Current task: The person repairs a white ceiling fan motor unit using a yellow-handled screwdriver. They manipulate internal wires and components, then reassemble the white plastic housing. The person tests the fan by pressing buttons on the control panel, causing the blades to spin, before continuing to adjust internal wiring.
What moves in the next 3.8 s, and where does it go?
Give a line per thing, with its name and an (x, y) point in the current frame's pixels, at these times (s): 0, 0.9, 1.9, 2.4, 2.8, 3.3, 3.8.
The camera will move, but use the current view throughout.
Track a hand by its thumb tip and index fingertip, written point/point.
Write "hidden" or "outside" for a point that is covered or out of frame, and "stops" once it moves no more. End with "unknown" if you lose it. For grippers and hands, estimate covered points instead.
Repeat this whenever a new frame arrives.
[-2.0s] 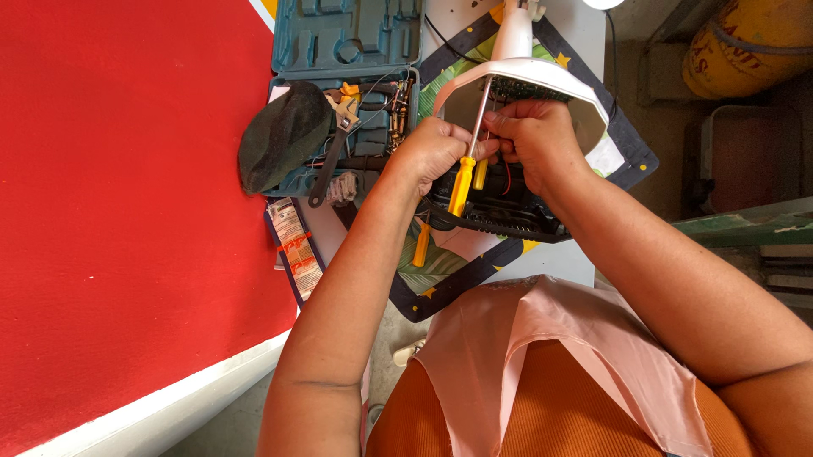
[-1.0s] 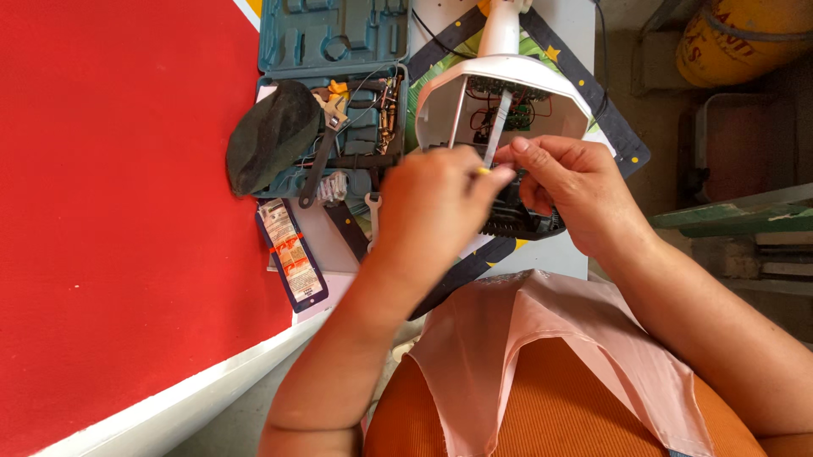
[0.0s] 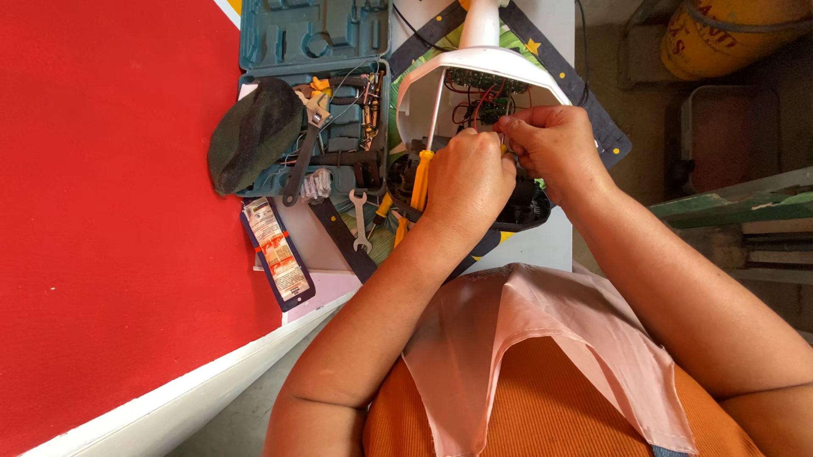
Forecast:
left hand: (506, 160)/(493, 157) (507, 166)/(494, 151) (499, 175)/(497, 159) stops

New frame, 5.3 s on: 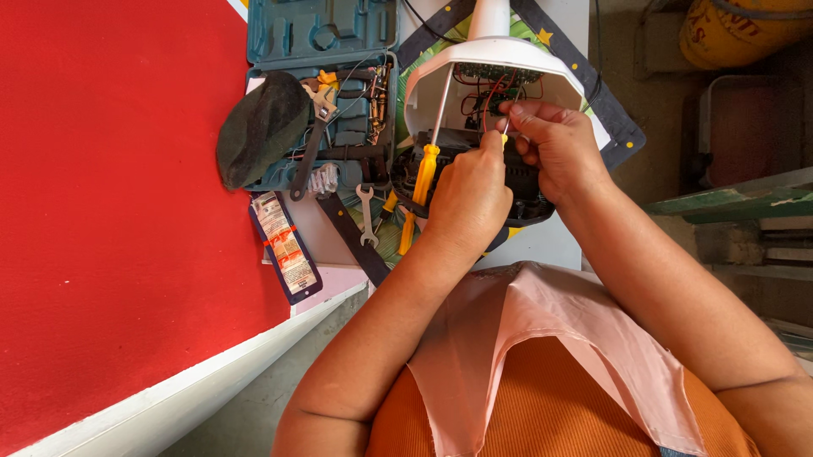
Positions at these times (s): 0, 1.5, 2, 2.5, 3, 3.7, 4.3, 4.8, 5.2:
small yellow-handled screwdriver: (503, 137) (503, 134) (503, 136) (496, 140) (417, 163) (379, 146) (396, 132) (400, 142) (401, 141)
white electric fan: (493, 57) (493, 57) (493, 57) (493, 57) (493, 57) (481, 52) (474, 54) stops
left hand: (495, 175)/(494, 147) (491, 171)/(490, 146) (493, 175)/(493, 153) (490, 173)/(484, 154) (402, 178)/(401, 162) (371, 149)/(376, 143) (390, 134)/(391, 129) (395, 143)/(392, 134) (394, 144)/(392, 137)
right hand: (515, 109)/(507, 110) (511, 106)/(507, 106) (510, 103)/(512, 108) (518, 111)/(507, 117) (512, 139)/(530, 91) (512, 136)/(534, 75) (508, 154)/(513, 114) (519, 140)/(525, 108) (508, 138)/(521, 96)

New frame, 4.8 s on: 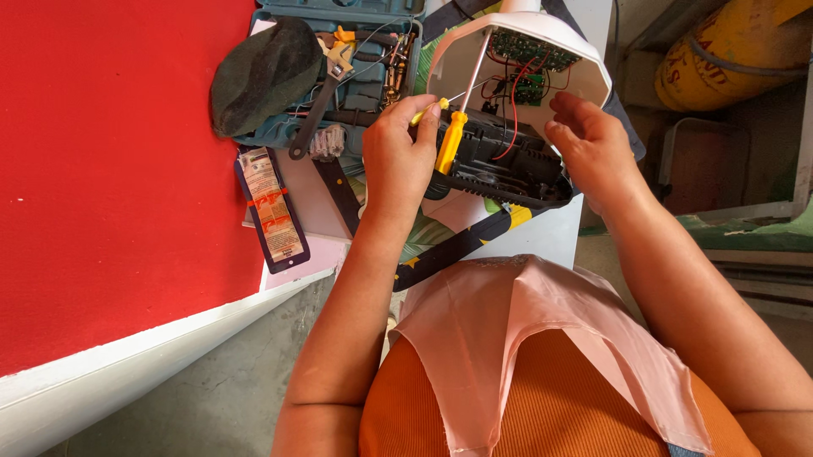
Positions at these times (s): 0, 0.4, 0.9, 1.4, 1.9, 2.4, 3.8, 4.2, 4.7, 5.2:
small yellow-handled screwdriver: (440, 105) (440, 105) (439, 106) (436, 102) (428, 101) (420, 94) (426, 42) (434, 43) stops
white electric fan: (520, 33) (520, 33) (520, 33) (520, 33) (520, 33) (519, 29) (499, 73) stops
left hand: (436, 105)/(432, 96) (434, 106)/(431, 99) (434, 105)/(430, 98) (431, 106)/(427, 94) (426, 105)/(422, 95) (419, 96)/(414, 86) (450, 46)/(451, 39) stops
right hand: (549, 126)/(555, 98) (534, 125)/(550, 88) (527, 125)/(549, 86) (579, 112)/(577, 96) (616, 75)/(620, 55) (606, 72)/(616, 41) (531, 69)/(528, 24) (530, 80)/(527, 37) (530, 76)/(534, 24) (533, 78)/(543, 37)

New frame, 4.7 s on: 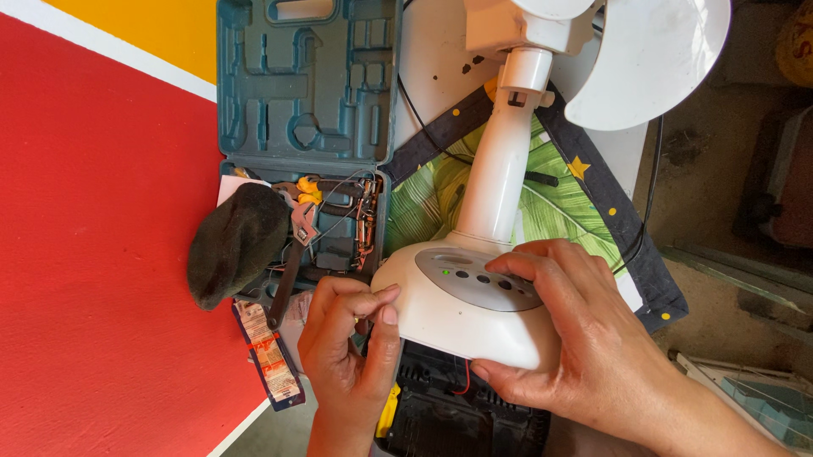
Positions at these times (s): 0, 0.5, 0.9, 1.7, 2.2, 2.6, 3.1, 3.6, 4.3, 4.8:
right hand: (482, 372)/(499, 269) (490, 366)/(514, 280) (487, 362)/(526, 268) (488, 367)/(515, 276) (469, 369)/(471, 270) (482, 371)/(473, 271) (478, 366)/(472, 262) (477, 368)/(472, 270) (478, 356)/(499, 270) (476, 354)/(518, 269)

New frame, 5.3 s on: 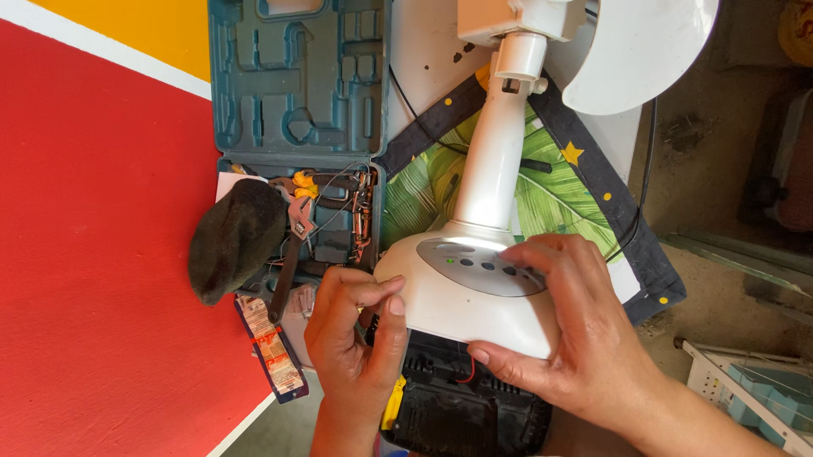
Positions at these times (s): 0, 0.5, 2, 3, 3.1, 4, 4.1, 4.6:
small yellow-handled screwdriver: (360, 308) (360, 309) (361, 308) (364, 308) (363, 310) (366, 305) (364, 306) (338, 309)
left hand: (398, 297)/(397, 287) (398, 297)/(396, 289) (399, 297)/(397, 288) (402, 299)/(399, 291) (401, 300)/(399, 291) (404, 298)/(400, 288) (404, 297)/(400, 289) (363, 313)/(356, 283)
right hand: (477, 353)/(510, 259) (476, 358)/(502, 262) (476, 357)/(502, 260) (468, 361)/(463, 262) (469, 360)/(478, 262) (475, 353)/(503, 262) stops

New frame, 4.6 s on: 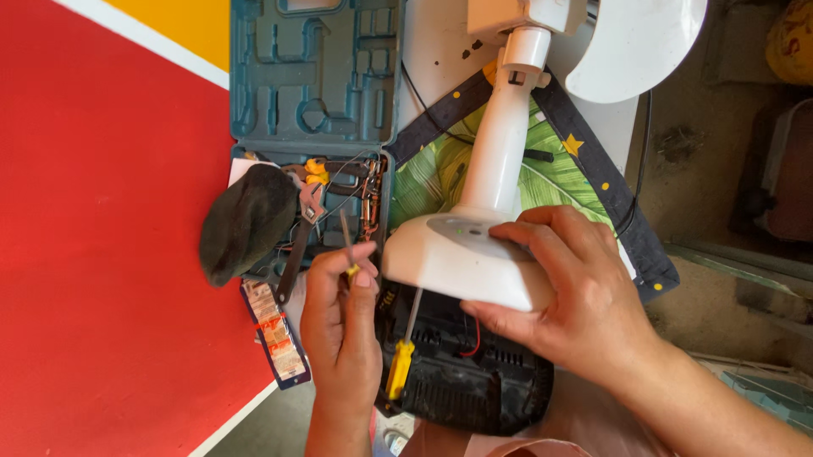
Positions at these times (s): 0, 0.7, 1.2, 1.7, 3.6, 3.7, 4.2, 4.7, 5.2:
small yellow-handled screwdriver: (352, 268) outside outside (450, 307) (383, 248) (388, 244) (410, 232) (416, 227) (413, 240)
white electric fan: (478, 235) (463, 162) (487, 133) (495, 123) (486, 144) (490, 140) (502, 121) (493, 148) (481, 186)
left hand: (376, 273)/(370, 246) outside outside (458, 324)/(458, 290) (390, 249)/(380, 241) (396, 247)/(387, 237) (418, 236)/(411, 225) (421, 233)/(420, 218) (415, 243)/(413, 228)
right hand: (477, 306)/(504, 229) (507, 196)/(508, 153) (538, 169)/(546, 124) (551, 155)/(510, 97) (535, 132)/(542, 135) (538, 134)/(542, 132) (568, 130)/(573, 118) (554, 156)/(558, 146) (503, 252)/(516, 189)

